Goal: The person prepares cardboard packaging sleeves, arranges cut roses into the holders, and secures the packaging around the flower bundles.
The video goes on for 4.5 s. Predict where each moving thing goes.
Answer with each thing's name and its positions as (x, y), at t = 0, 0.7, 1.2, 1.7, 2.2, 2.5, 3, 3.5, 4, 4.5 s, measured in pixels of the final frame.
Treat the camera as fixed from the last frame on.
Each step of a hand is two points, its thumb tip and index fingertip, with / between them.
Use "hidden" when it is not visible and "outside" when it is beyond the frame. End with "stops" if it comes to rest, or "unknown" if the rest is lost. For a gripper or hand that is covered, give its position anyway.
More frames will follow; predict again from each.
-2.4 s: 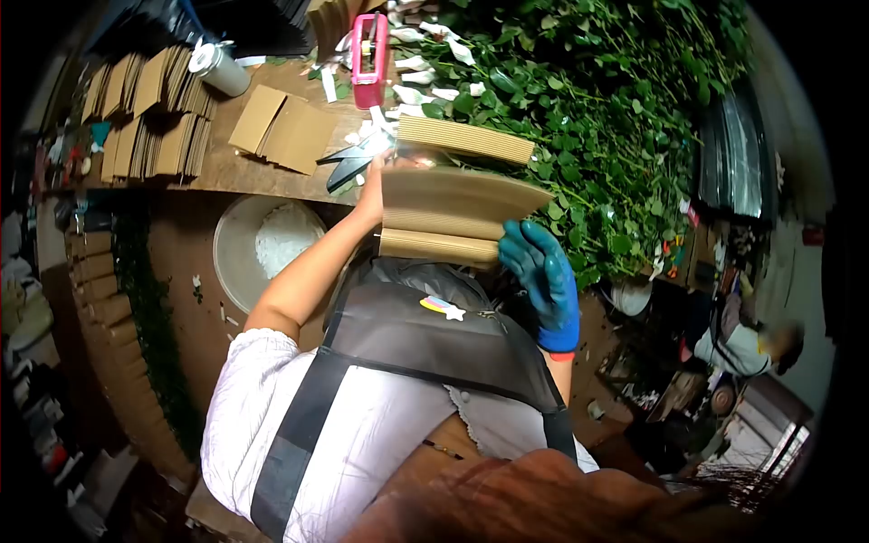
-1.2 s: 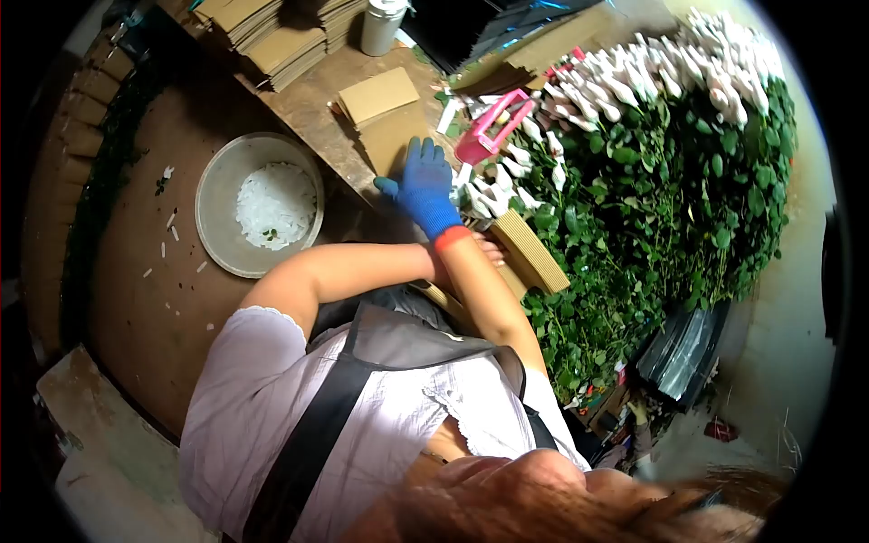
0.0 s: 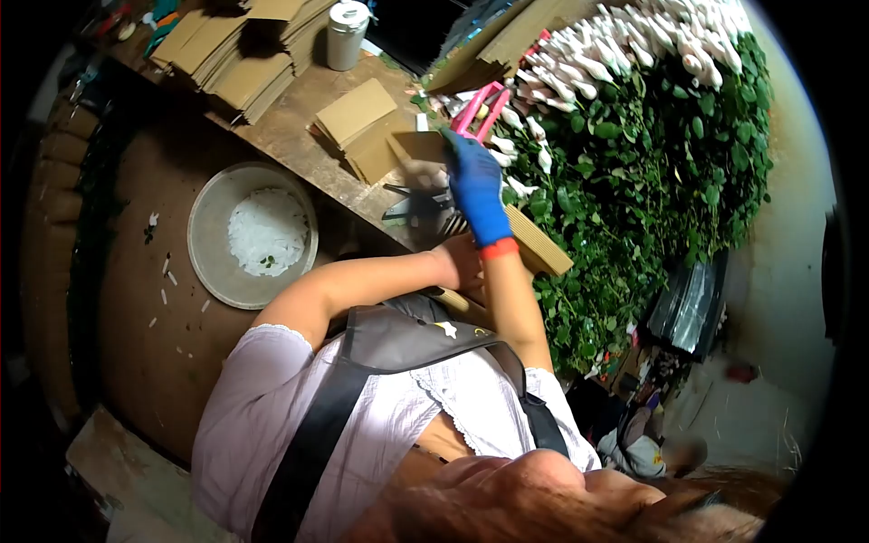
flat cardboard insert: (421, 147) (496, 274) (488, 271) (492, 266) (489, 263) (490, 263) (493, 270) (490, 275) (498, 264) (499, 263)
long-stemmed rose: hidden hidden hidden hidden hidden hidden (593, 216) (560, 297) (521, 316) (522, 316)
left hand: (484, 284)/(502, 258) (480, 280)/(502, 253) (462, 274)/(483, 259) (479, 280)/(486, 273) (477, 279)/(486, 271) (477, 280)/(487, 271) (481, 281)/(489, 273) (470, 296)/(498, 250) (476, 297)/(489, 283) (478, 299)/(486, 286)
right hand: (457, 157)/(447, 132) (516, 267)/(518, 258) (496, 273)/(496, 284) (507, 285)/(507, 278) (570, 257)/(570, 254) (663, 185)/(668, 180) (608, 242)/(611, 229) (595, 338)/(602, 328) (594, 274)/(599, 260) (620, 233)/(624, 221)

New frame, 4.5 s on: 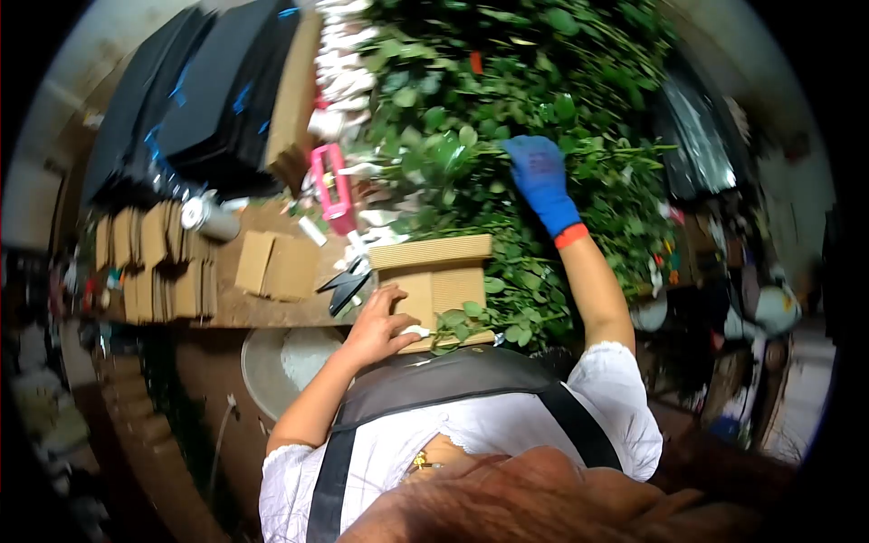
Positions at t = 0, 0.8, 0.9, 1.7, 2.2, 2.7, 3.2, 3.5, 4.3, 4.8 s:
long-stemmed rose: (455, 147) (497, 192) (491, 185) hidden hidden hidden hidden hidden hidden hidden
long-stemmed rose: hidden hidden hidden hidden hidden (518, 54) (520, 218) (506, 207) hidden hidden
left hand: (415, 339)/(416, 322) (416, 341)/(415, 324) (416, 341)/(415, 324) (417, 340)/(415, 324) (417, 341)/(415, 325) (416, 340)/(416, 323) (416, 340)/(418, 321) (415, 341)/(416, 324) (413, 338)/(396, 286) (413, 337)/(409, 312)
right hand: (516, 158)/(506, 144) (526, 220)/(519, 206) (514, 196)/(511, 181) (512, 103)/(504, 92) (544, 90)/(547, 76) (559, 89)/(559, 74) (591, 225)/(590, 206) (519, 229)/(517, 215) (546, 309)/(517, 291) (530, 278)/(522, 254)

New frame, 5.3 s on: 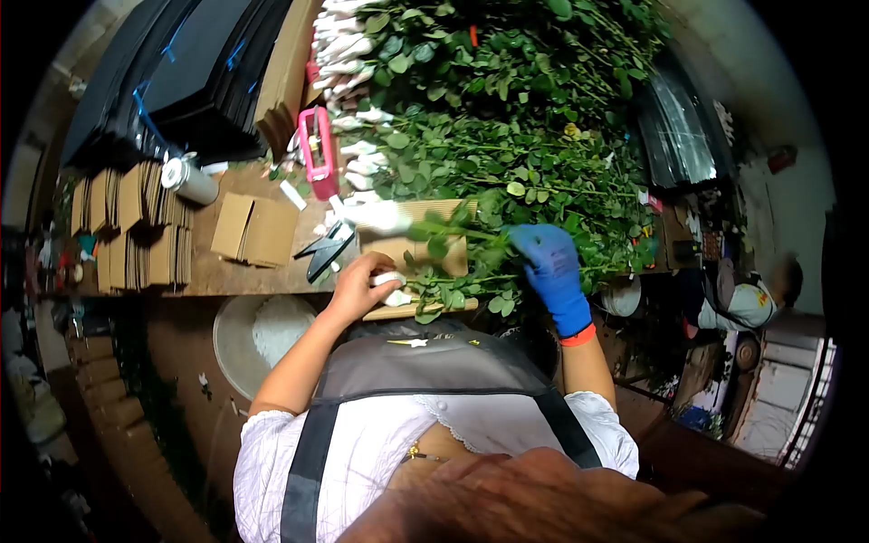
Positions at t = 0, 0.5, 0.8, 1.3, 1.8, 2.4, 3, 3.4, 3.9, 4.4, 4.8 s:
long-stemmed rose: (462, 228) (462, 275) (453, 275) (455, 275) (452, 274) (454, 278) (463, 276) (452, 275) hidden hidden hidden
long-stemmed rose: hidden hidden hidden hidden hidden (493, 23) (526, 135) (509, 201) (470, 270) (470, 279) hidden
left hand: (397, 284)/(390, 264) (397, 286)/(396, 261) (398, 285)/(398, 260) (398, 285)/(397, 261) (400, 284)/(399, 260) (397, 286)/(396, 260) (399, 268)/(397, 261) (398, 268)/(392, 255) (398, 268)/(389, 238) (394, 269)/(378, 241) (392, 269)/(395, 237)
right hand: (528, 253)/(510, 233) (501, 260)/(495, 247) (529, 54)/(534, 42) (548, 68)/(551, 62) outside/(505, 3) (525, 63)/(524, 47) (583, 180)/(577, 151) (575, 231)/(571, 219) (546, 255)/(543, 247) (517, 223)/(504, 202) (522, 247)/(520, 230)

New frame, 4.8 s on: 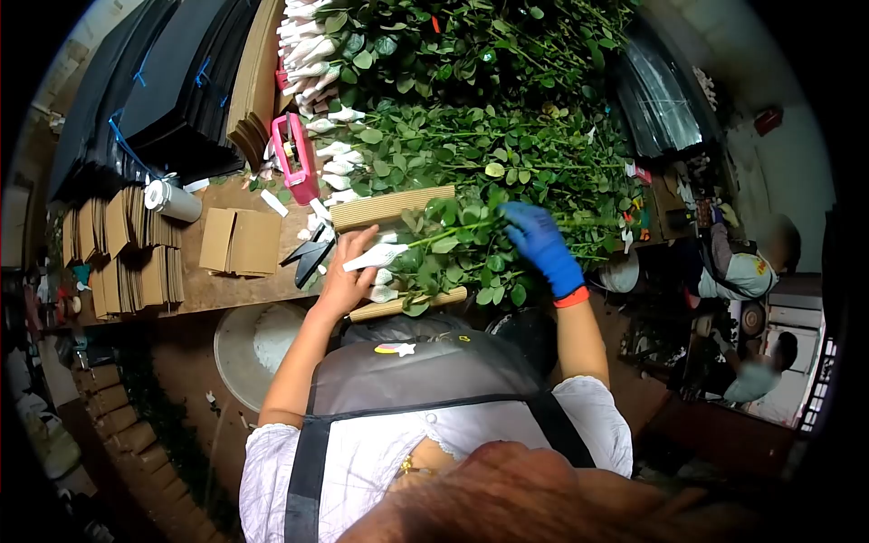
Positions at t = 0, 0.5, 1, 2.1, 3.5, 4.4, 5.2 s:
long-stemmed rose: (440, 285) (440, 285) (440, 285) (440, 285) (440, 285) (411, 290) (403, 293)
long-stemmed rose: (462, 231) (452, 220) (435, 235) (424, 218) (417, 226) stops
left hand: (375, 265)/(375, 232) (376, 265)/(368, 244) (376, 264)/(365, 234) (356, 249)/(349, 250) (319, 286)/(317, 289) (368, 295)/(354, 297) (360, 296)/(350, 247)
right hand: (507, 229)/(501, 212) (526, 219)/(517, 193) (434, 255)/(429, 225) (391, 242)/(395, 226) (395, 258)/(391, 229) (400, 288)/(405, 282) (399, 283)/(402, 281)

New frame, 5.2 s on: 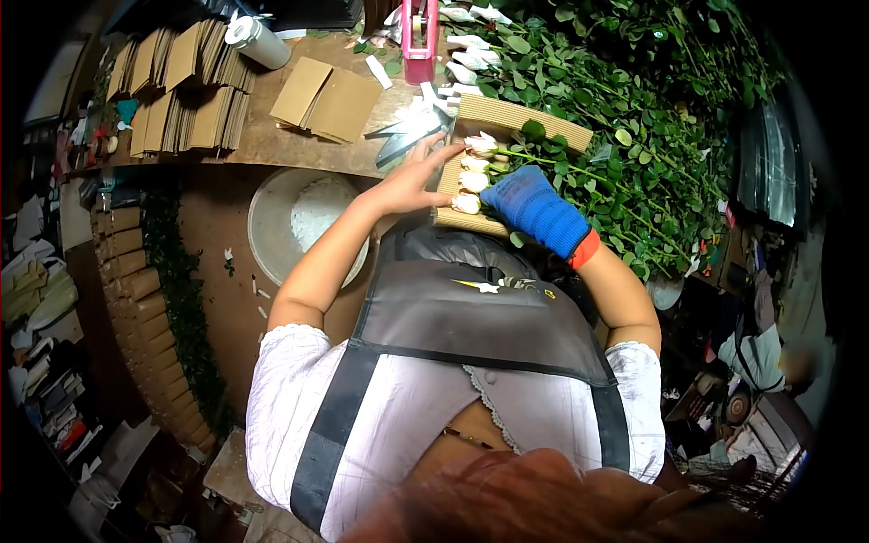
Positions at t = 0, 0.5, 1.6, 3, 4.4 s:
flat cardboard insert: (342, 105) (342, 105) (342, 105) (346, 99) (491, 183)
left hand: (452, 199)/(461, 144) (471, 207)/(459, 141) (479, 180)/(467, 165) (356, 122)/(338, 98) (407, 140)/(394, 116)
right hand: (497, 202)/(499, 201) (495, 207)/(504, 196) (499, 174)/(506, 155) (507, 167)/(505, 139) (504, 179)/(507, 194)

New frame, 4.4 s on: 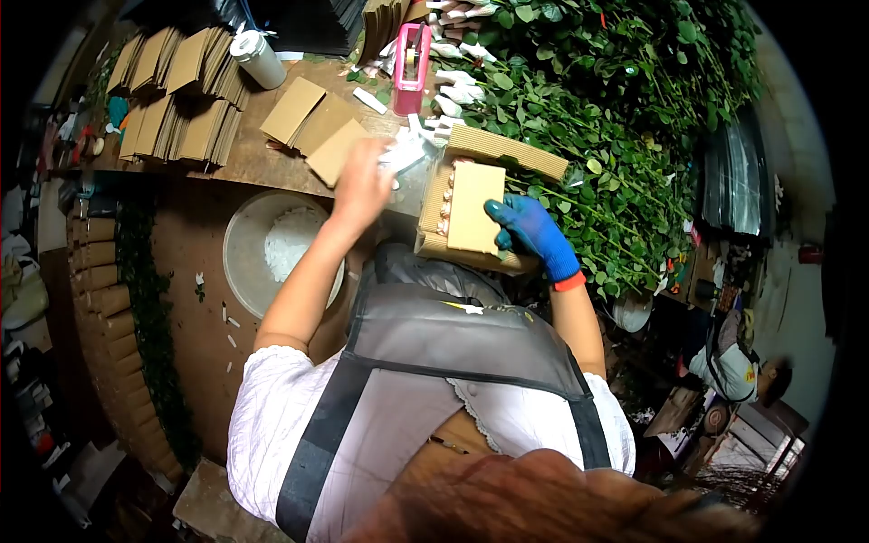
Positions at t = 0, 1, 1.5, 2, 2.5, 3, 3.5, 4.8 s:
black stapler: (405, 153) (405, 153) (405, 153) (405, 153) (405, 153) (402, 168) (418, 199) (409, 159)
left hand: (400, 165)/(390, 141) (469, 201)/(480, 176) (470, 223)/(489, 212) (470, 217)/(488, 196) (418, 199)/(417, 186) (395, 201)/(384, 176) (393, 222)/(393, 201) (398, 142)/(400, 137)
right hand: (488, 204)/(490, 219) (513, 246)/(535, 207) (492, 195)/(502, 178) (505, 164)/(505, 147) (492, 213)/(481, 193) (492, 221)/(480, 192) stops

